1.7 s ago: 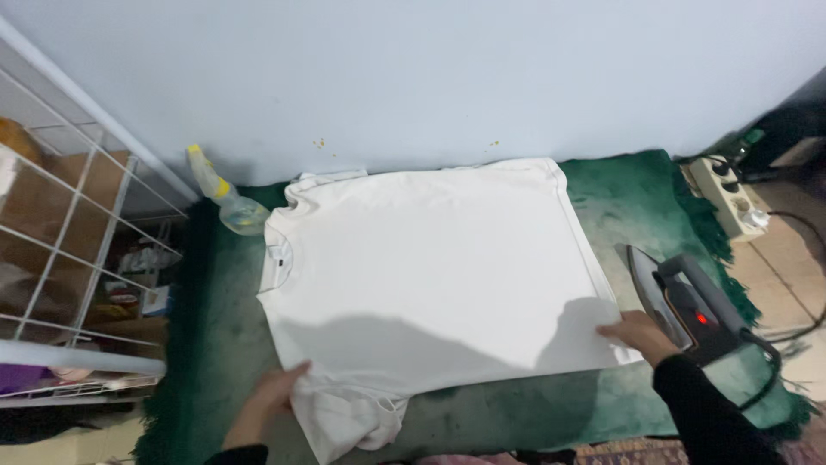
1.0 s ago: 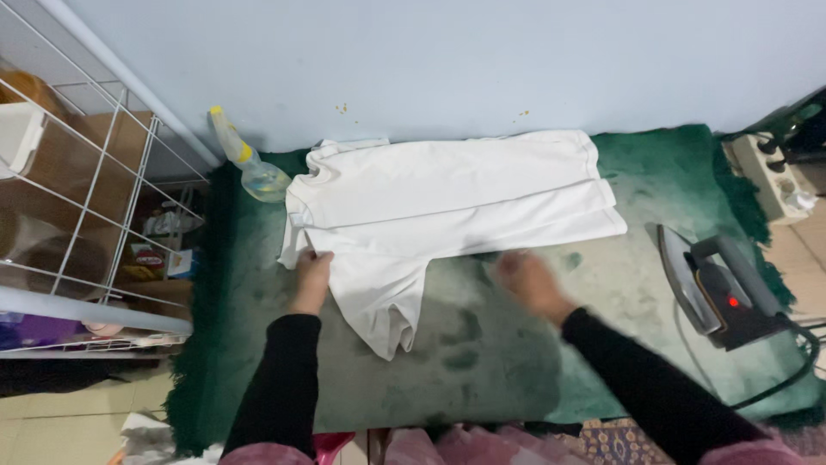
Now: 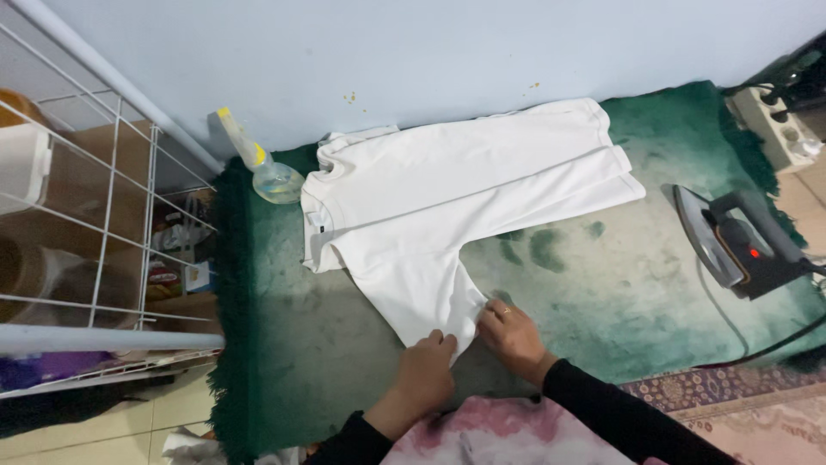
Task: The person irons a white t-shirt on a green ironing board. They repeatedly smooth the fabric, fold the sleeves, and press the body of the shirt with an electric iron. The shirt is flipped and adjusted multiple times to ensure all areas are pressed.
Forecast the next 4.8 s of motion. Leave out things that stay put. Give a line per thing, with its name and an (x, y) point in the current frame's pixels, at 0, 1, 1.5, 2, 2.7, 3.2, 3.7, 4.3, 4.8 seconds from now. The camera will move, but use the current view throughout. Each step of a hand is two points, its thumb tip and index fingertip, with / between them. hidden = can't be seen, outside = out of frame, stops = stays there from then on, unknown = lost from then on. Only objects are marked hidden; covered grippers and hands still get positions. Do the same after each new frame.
grey electric iron: (736, 243) (736, 243) (736, 243) (710, 265) (470, 290) (420, 285) (409, 303) (429, 274) (396, 282)
left hand: (447, 367)/(452, 351) (455, 239)/(470, 232) (467, 316)/(470, 278) (469, 323)/(462, 285) (363, 265)/(351, 270) (356, 267)/(349, 272) (342, 252)/(336, 259) (335, 278)/(335, 280) (329, 279)/(333, 280)
right hand: (484, 329)/(483, 313) (497, 310)/(489, 288) (603, 240)/(624, 207) (705, 254)/(738, 253) (455, 292)/(479, 280) (410, 286)/(416, 259) (385, 301)/(407, 289) (411, 278)/(436, 262) (375, 288)/(399, 272)

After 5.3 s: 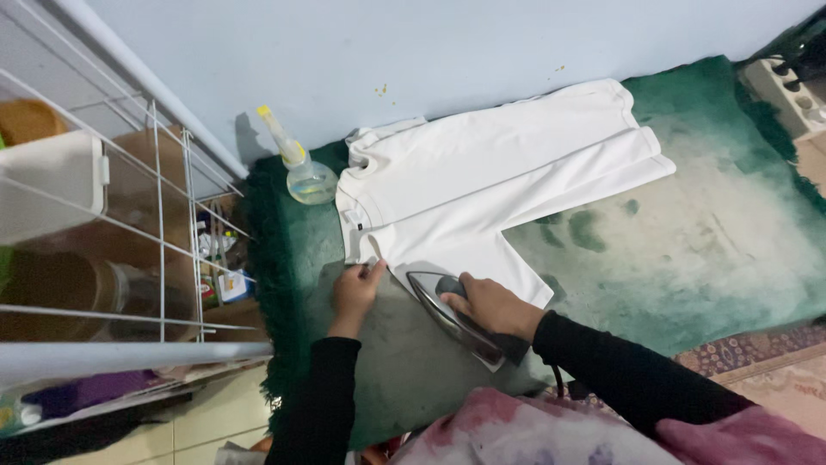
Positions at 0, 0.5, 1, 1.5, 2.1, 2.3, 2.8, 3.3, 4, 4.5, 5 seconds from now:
grey electric iron: (462, 318) (471, 316) (453, 307) (503, 294) (525, 290) (505, 304) (508, 298) (512, 263) (457, 260) (445, 271) (487, 329)
right hand: (443, 294)/(465, 288) (446, 302)/(468, 303) (425, 293)/(446, 289) (488, 268)/(507, 273) (518, 257)/(530, 277) (505, 262)/(503, 286) (507, 260)/(506, 278) (500, 266)/(514, 258) (458, 259)/(463, 252) (434, 279)/(436, 261) (482, 347)/(490, 327)

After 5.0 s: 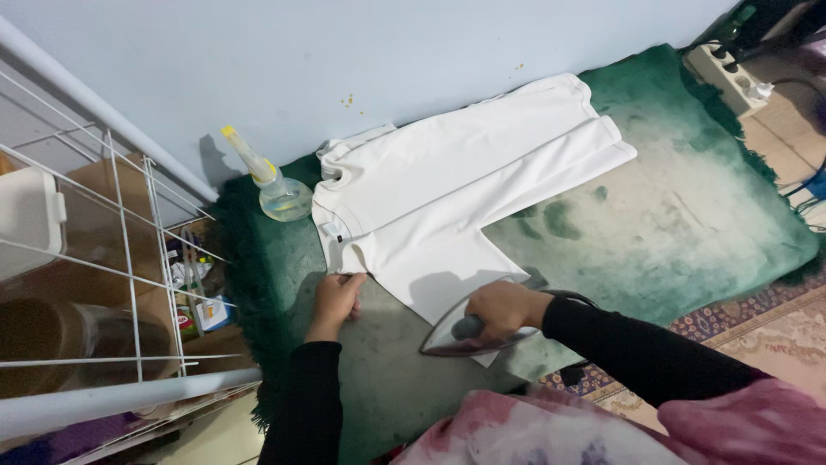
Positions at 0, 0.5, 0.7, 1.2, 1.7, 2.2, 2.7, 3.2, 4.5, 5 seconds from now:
white t-shirt: (462, 182) (464, 183) (464, 184) (463, 184) (465, 182) (460, 182) (460, 182) (459, 177) (490, 245) (497, 249)
grey electric iron: (480, 328) (471, 295) (470, 256) (465, 282) (478, 314) (562, 247) (708, 179) (725, 178) stops
left hand: (363, 274)/(359, 293) (364, 275)/(360, 293) (364, 275)/(360, 294) (363, 274)/(358, 293) (363, 275)/(359, 293) (381, 289)/(369, 301) (418, 300)/(407, 320) (424, 304)/(415, 315) (389, 417)/(374, 436) (368, 352)/(357, 376)
right hand: (477, 347)/(483, 326) (457, 310)/(471, 284) (458, 260)/(465, 235) (456, 299)/(457, 282) (461, 323)/(479, 306) (541, 245)/(561, 237) (690, 164)/(722, 143) (586, 128)/(583, 135) (700, 272)/(696, 266) (650, 220)/(665, 228)

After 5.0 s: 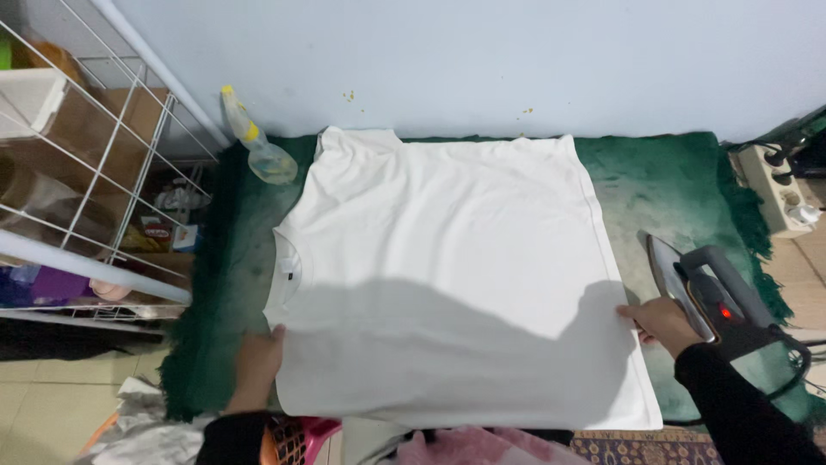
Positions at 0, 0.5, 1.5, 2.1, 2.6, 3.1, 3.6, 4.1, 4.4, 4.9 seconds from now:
white t-shirt: (454, 282) (444, 277) (456, 282) (443, 278) (451, 274) (454, 266) (455, 265) (462, 257) stops
grey electric iron: (707, 297) (707, 297) (707, 288) (558, 179) (530, 212) (509, 194) (532, 228) (591, 191) (586, 172) (587, 151)
left hand: (285, 325)/(272, 343) (273, 330)/(268, 340) (312, 297)/(299, 290) (406, 179)/(408, 165) (389, 156)/(384, 158) (427, 153)/(426, 155) (567, 170)/(551, 167) (568, 153)/(569, 147) (508, 154)/(500, 152) (464, 164)/(456, 155)
right hand: (619, 312)/(635, 327) (618, 320)/(626, 333) (691, 267)/(718, 255) (547, 176)/(571, 168) (531, 214)/(539, 198) (500, 201)/(521, 194) (517, 233)/(538, 231) (589, 171)/(611, 185) (586, 144)/(606, 160) (573, 142)/(591, 133)

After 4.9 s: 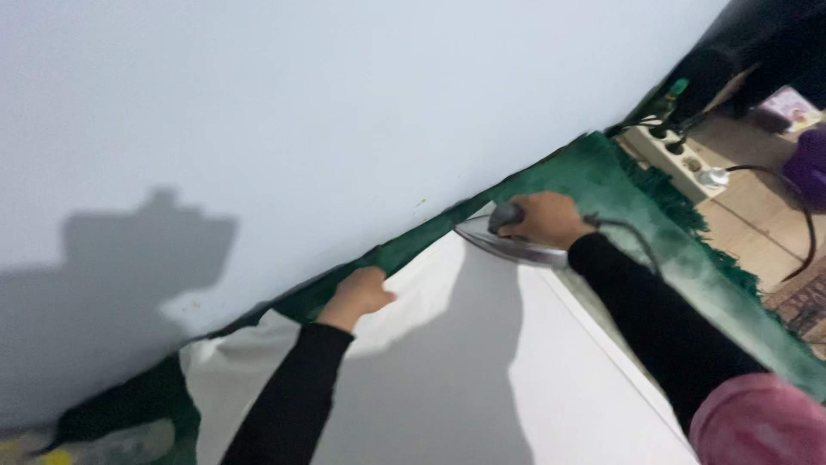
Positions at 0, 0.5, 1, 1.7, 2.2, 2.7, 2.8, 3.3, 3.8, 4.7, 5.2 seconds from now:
white t-shirt: (439, 387) (427, 401) (436, 410) (425, 422) (428, 435) (438, 439) (441, 442) (438, 449) (428, 464) outside outside
grey electric iron: (519, 235) (439, 260) (397, 334) (336, 385) (260, 425) outside outside outside outside outside (222, 450)
left hand: (393, 297)/(377, 286) (309, 336)/(296, 334) (286, 331)/(291, 329) (215, 380)/(189, 370) outside/(180, 459) outside outside outside outside outside outside
right hand: (501, 234)/(511, 212) (434, 270)/(438, 240) (388, 350)/(390, 320) (325, 405)/(330, 371) (236, 443)/(247, 409) outside/(219, 453) outside/(223, 457) outside outside outside outside/(210, 420)

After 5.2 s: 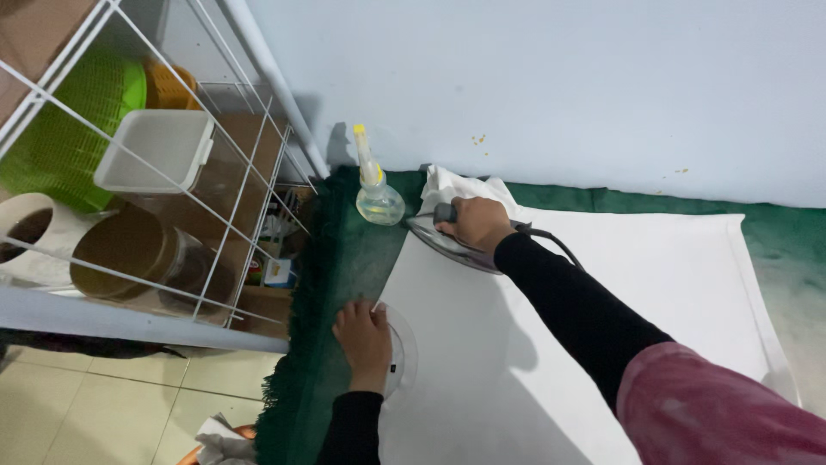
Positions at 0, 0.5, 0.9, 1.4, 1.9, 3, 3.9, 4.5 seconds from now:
white t-shirt: (568, 351) (574, 358) (573, 358) (576, 357) (572, 355) (546, 370) (527, 358) (534, 365)
grey electric iron: (460, 238) (454, 258) (478, 347) (566, 272) (583, 251) (627, 339) (706, 369) (627, 369)
left hand: (383, 306)/(373, 304) (378, 308)/(374, 311) (379, 311)/(375, 315) (375, 313)/(372, 319) (374, 314)/(371, 321) (368, 315)/(363, 323) (377, 315)/(356, 319) (373, 313)/(364, 320)
right hand: (437, 227)/(461, 216) (426, 242)/(455, 239) (458, 351)/(479, 342) (547, 271)/(566, 254) (566, 243)/(582, 233) (623, 316)/(654, 322) (707, 325)/(720, 351) (619, 327)/(634, 353)

